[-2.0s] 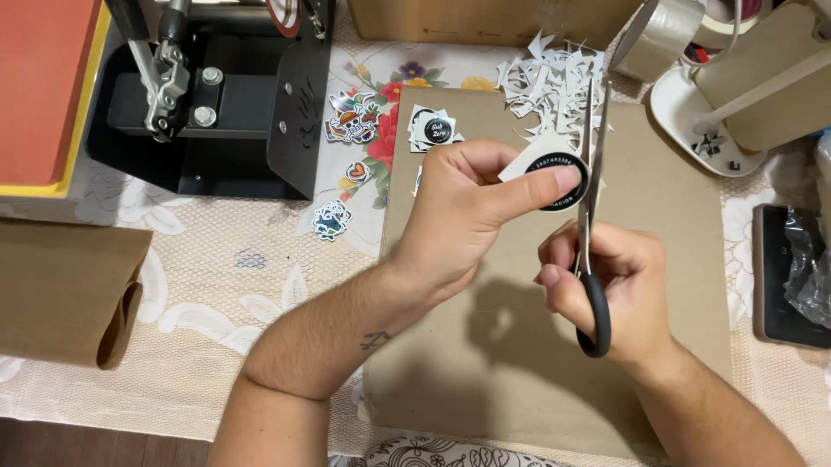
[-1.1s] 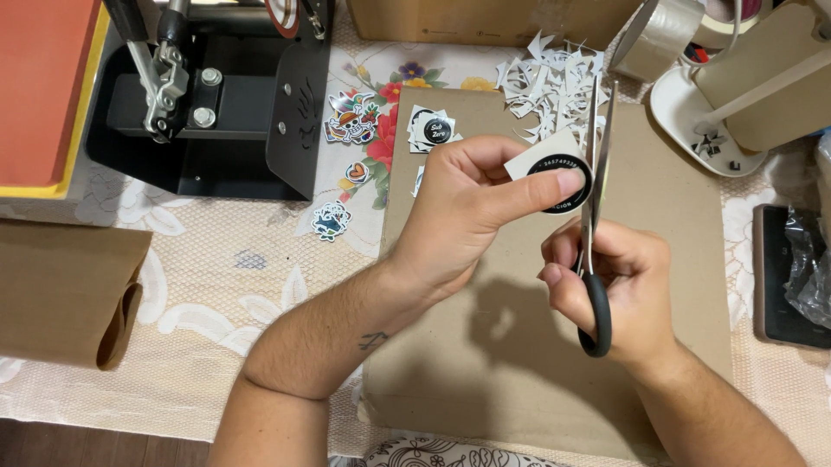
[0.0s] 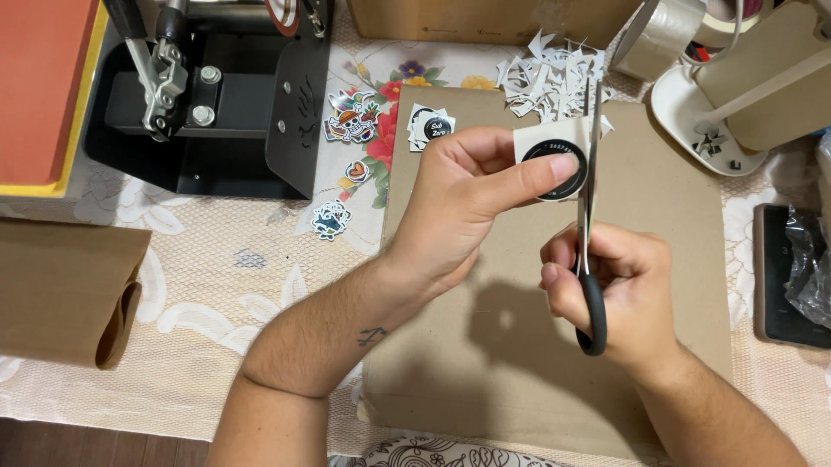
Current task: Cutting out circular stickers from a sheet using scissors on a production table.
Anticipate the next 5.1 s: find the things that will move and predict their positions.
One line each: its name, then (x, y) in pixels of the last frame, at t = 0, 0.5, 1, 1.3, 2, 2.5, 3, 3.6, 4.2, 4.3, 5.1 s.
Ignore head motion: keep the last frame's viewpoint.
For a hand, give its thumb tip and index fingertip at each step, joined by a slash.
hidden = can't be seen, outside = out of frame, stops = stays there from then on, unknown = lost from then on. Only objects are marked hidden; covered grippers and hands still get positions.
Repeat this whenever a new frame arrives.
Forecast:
round black sticker: (553, 169) (549, 164) (544, 160) (542, 157) (556, 175) (558, 177) (559, 176) (555, 168) (563, 183) (564, 185) (557, 188)
left hand: (566, 167)/(567, 155) (562, 161)/(562, 151) (559, 156)/(549, 158) (553, 152)/(543, 155) (573, 177)/(570, 176) (576, 178)/(571, 188) (573, 177)/(568, 184) (569, 171)/(562, 177) (578, 183)/(572, 191) (585, 187)/(575, 213) (576, 195)/(569, 192)

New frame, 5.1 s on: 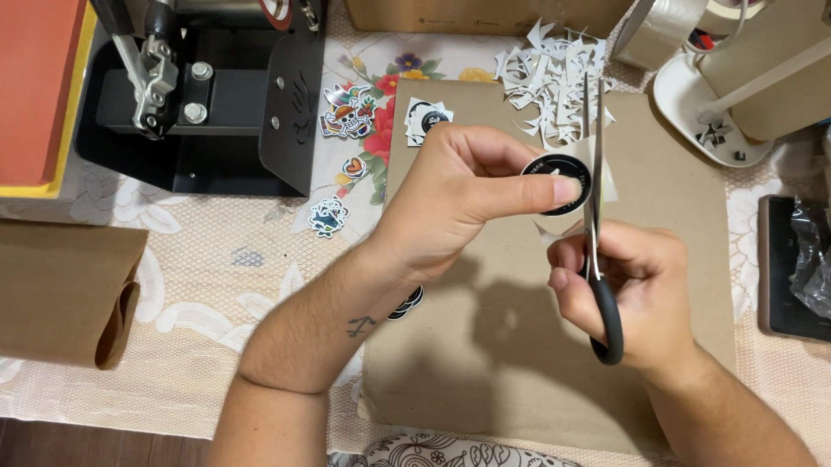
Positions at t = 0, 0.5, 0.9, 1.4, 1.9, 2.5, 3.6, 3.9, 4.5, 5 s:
round black sticker: (556, 183) (555, 177) (554, 169) (561, 164) (564, 183) (562, 180) (562, 178) stops
left hand: (575, 190)/(567, 186) (570, 187)/(549, 190) (567, 178)/(556, 175) (569, 166)/(568, 163) (578, 180)/(573, 184) (574, 179)/(560, 192) (577, 178)/(567, 182) (572, 173)/(565, 179) (571, 175)/(559, 185) (569, 176)/(558, 184)

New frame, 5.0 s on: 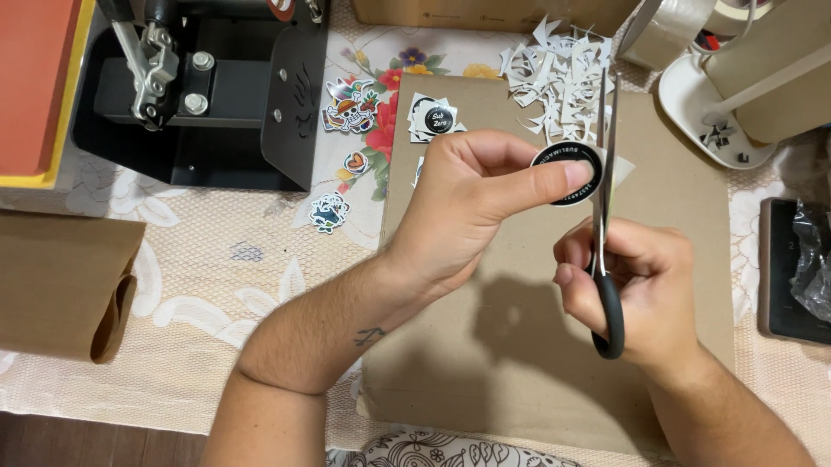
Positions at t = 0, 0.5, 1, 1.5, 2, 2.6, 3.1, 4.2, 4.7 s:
black-handled scissors: (601, 224) (601, 225) (600, 225) (605, 228) (603, 231) (614, 229) (608, 237) (599, 238) (680, 193)
round black sticker: (567, 173) (566, 168) (566, 164) (575, 187) (569, 191) (582, 181) (577, 201) (561, 199) (567, 185)
left hand: (580, 174)/(568, 182) (579, 171)/(567, 180) (578, 165)/(564, 175) (589, 190)/(585, 186) (584, 198)/(572, 190) (589, 183)/(588, 175) (588, 198)/(587, 196) (574, 199)/(572, 186) (582, 187)/(587, 172)
right hand: (557, 266)/(572, 278) (559, 268)/(573, 280) (557, 268)/(574, 280) (559, 267)/(578, 277) (561, 273)/(577, 282) (567, 271)/(584, 283) (560, 275)/(579, 280) (563, 281)/(582, 296) (589, 225)/(624, 227)

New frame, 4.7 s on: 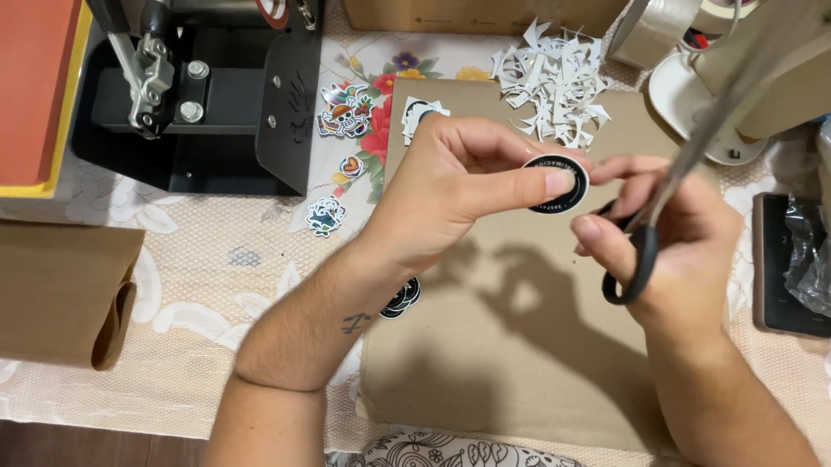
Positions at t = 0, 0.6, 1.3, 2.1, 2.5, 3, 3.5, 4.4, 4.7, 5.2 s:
black-handled scissors: (665, 188) (458, 200) (489, 114) (539, 227) (567, 213) (595, 207) (595, 200) (563, 239) stops
round black sticker: (554, 183) (371, 241) (331, 292) (390, 302) (397, 295) stops
round black sticker on square backing: hidden hidden hidden (442, 183) (442, 183) (444, 182) (450, 191) (477, 212) stops
left hand: (565, 184)/(570, 169) (370, 231)/(370, 217) (348, 275)/(338, 273) (405, 296)/(396, 285) (428, 233)/(423, 231) (441, 189)/(447, 155) (445, 187)/(456, 164) (574, 311)/(565, 248) (561, 300)/(542, 250) (561, 270)/(563, 276)
right hand: (578, 222)/(612, 223) (377, 215)/(407, 212) (482, 90)/(487, 90) (528, 234)/(560, 211) (534, 231)/(557, 207) (543, 226)/(565, 196) (543, 232)/(568, 177) (518, 247)/(534, 195) (508, 258)/(518, 208) (544, 238)/(533, 200)

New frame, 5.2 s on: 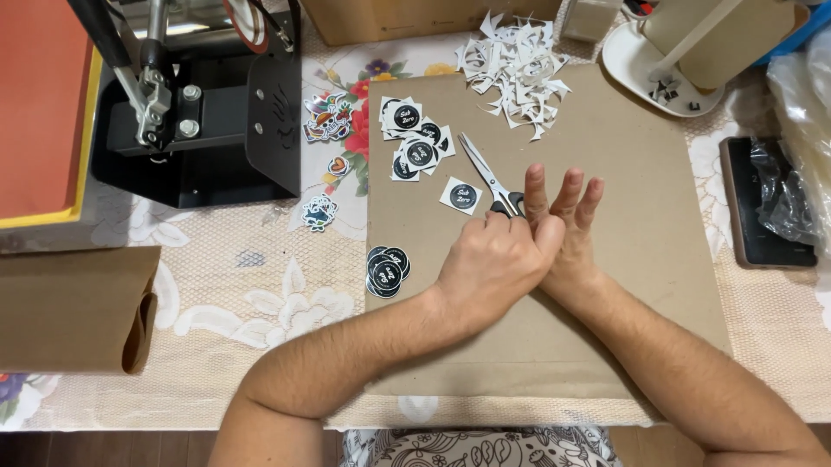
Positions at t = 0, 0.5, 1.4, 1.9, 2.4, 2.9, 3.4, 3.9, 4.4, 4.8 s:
left hand: (530, 228)/(531, 234) (530, 319)/(551, 211) (520, 226)/(525, 202) (544, 160)/(560, 138) (566, 159)/(573, 150) (346, 55)/outside (376, 84)/(458, 89) (403, 90)/(470, 104) (578, 276)/(558, 56) (491, 194)/(529, 143)
right hand: (522, 210)/(502, 173) (472, 297)/(472, 251) (539, 232)/(523, 198) (546, 240)/(526, 205) (509, 176)/(475, 118) (542, 150)/(464, 88) (481, 142)/(499, 89) (485, 135)/(471, 117) (527, 108)/(531, 72) (639, 115)/(525, 93)

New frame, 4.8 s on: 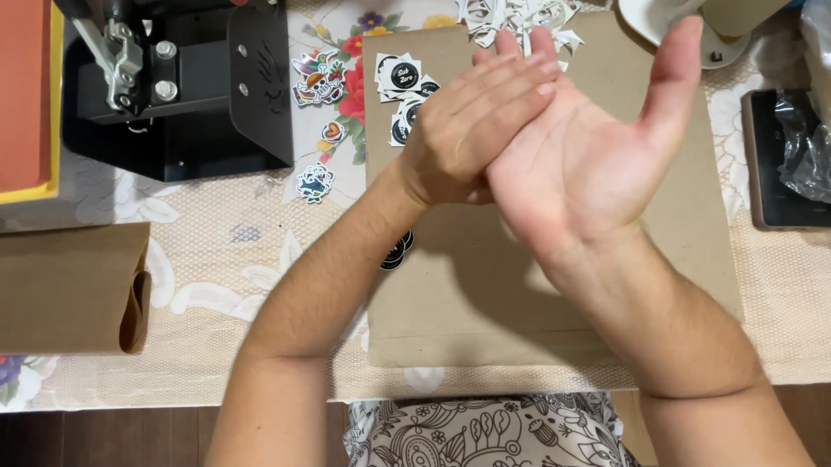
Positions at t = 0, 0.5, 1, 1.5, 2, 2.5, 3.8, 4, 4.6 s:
black-handled scissors: (466, 104) (466, 104) (466, 104) (505, 148) (545, 130) (591, 68) (517, 104) (517, 105) (523, 100)
round black sticker on square backing: (449, 155) (449, 155) (449, 155) (467, 161) (477, 150) (488, 84) hidden hidden hidden
left hand: (506, 152)/(547, 94) (531, 146)/(528, 91) (461, 174)/(464, 153) (464, 176)/(467, 147) (481, 162)/(480, 153) (513, 140)/(512, 143) (524, 96)/(518, 139) stops
right hand: (692, 47)/(545, 34) (618, 9)/(503, 52) (511, 174)/(521, 151) (527, 192)/(520, 150) (511, 176)/(527, 147) (539, 135)/(559, 121) (500, 193)/(517, 186) (498, 193)/(516, 190) (497, 187)/(524, 191)

